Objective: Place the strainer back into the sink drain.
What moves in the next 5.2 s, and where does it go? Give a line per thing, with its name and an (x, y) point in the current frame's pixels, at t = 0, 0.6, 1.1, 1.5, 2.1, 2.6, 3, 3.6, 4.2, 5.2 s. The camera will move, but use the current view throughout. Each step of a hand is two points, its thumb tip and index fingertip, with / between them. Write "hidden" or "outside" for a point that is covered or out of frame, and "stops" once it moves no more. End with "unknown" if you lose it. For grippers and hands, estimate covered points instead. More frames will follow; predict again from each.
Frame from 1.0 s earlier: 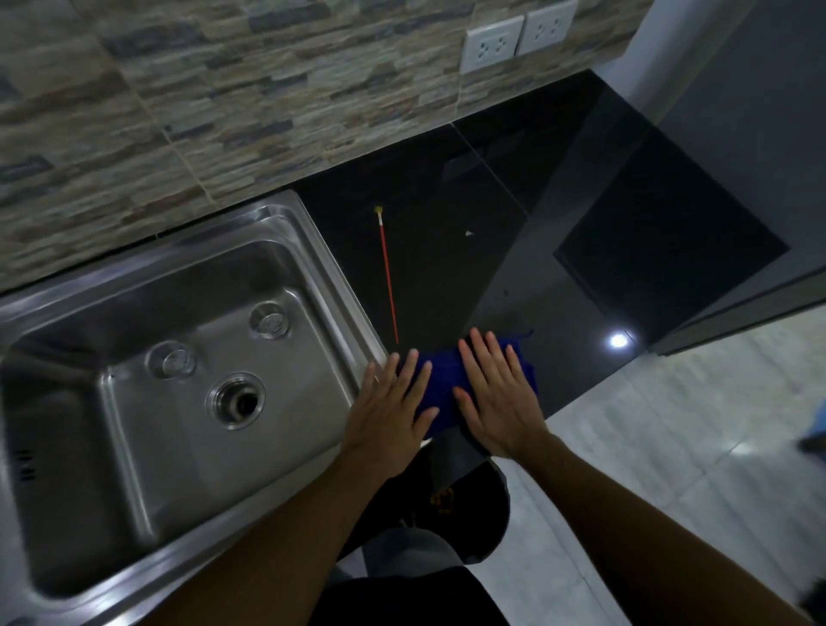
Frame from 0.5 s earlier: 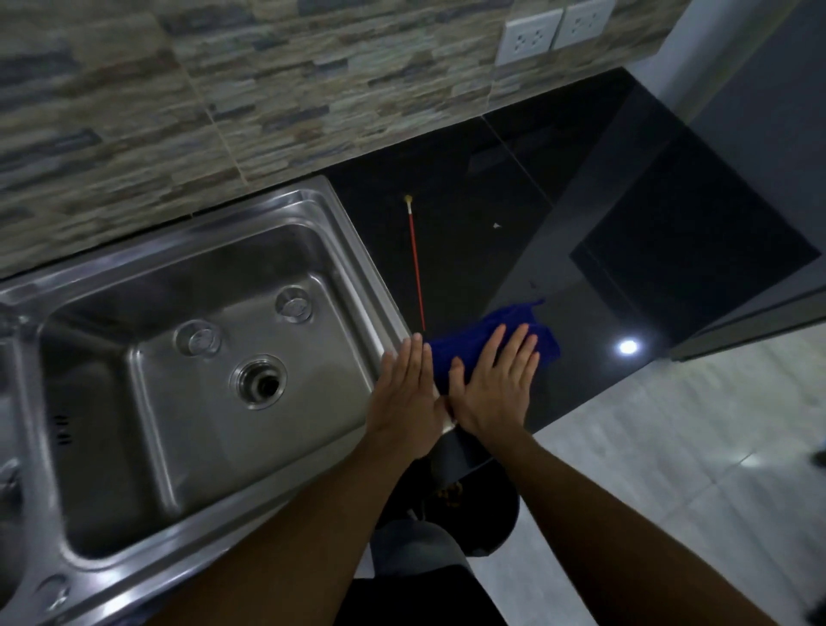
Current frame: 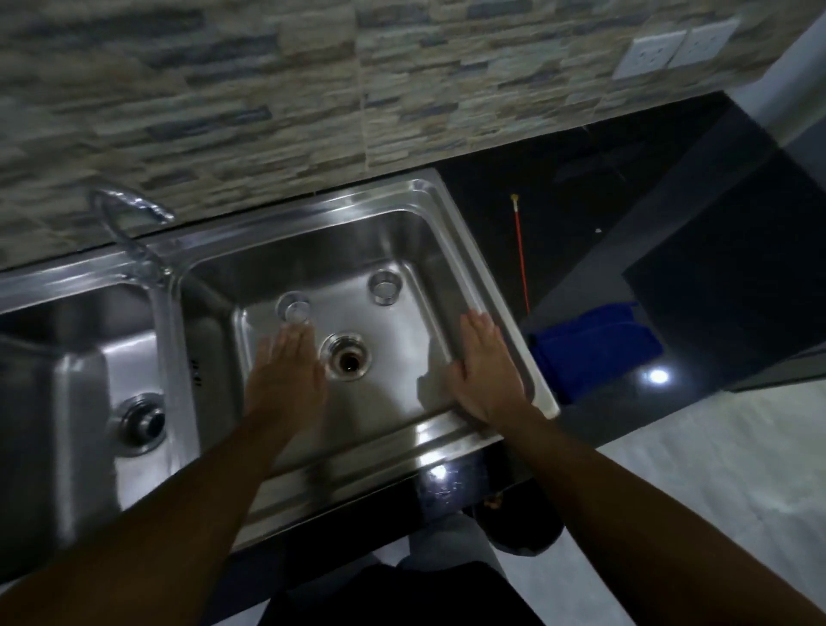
round metal sink strainer: (383, 287) (383, 287) (368, 293) (338, 351) (340, 355) stops
round metal sink strainer: (294, 307) (294, 307) (294, 307) (294, 307) (294, 307) (294, 307) (294, 333) (147, 353) (94, 422) (71, 441)
left hand: (317, 362)/(305, 327) (213, 372)/(186, 341) (203, 376)/(192, 343) (201, 374)/(190, 344) (205, 374)/(190, 344) (199, 374)/(193, 344) (198, 376)/(191, 342) (52, 425)/(65, 388) outside outside
right hand: (456, 358)/(467, 315) (375, 321)/(387, 288) (353, 312)/(370, 282) (331, 372)/(334, 330) (337, 375)/(342, 339) (280, 337)/(291, 288) (273, 353)/(298, 309) (122, 379)/(149, 324) (91, 444)/(111, 393) (93, 434)/(94, 389)

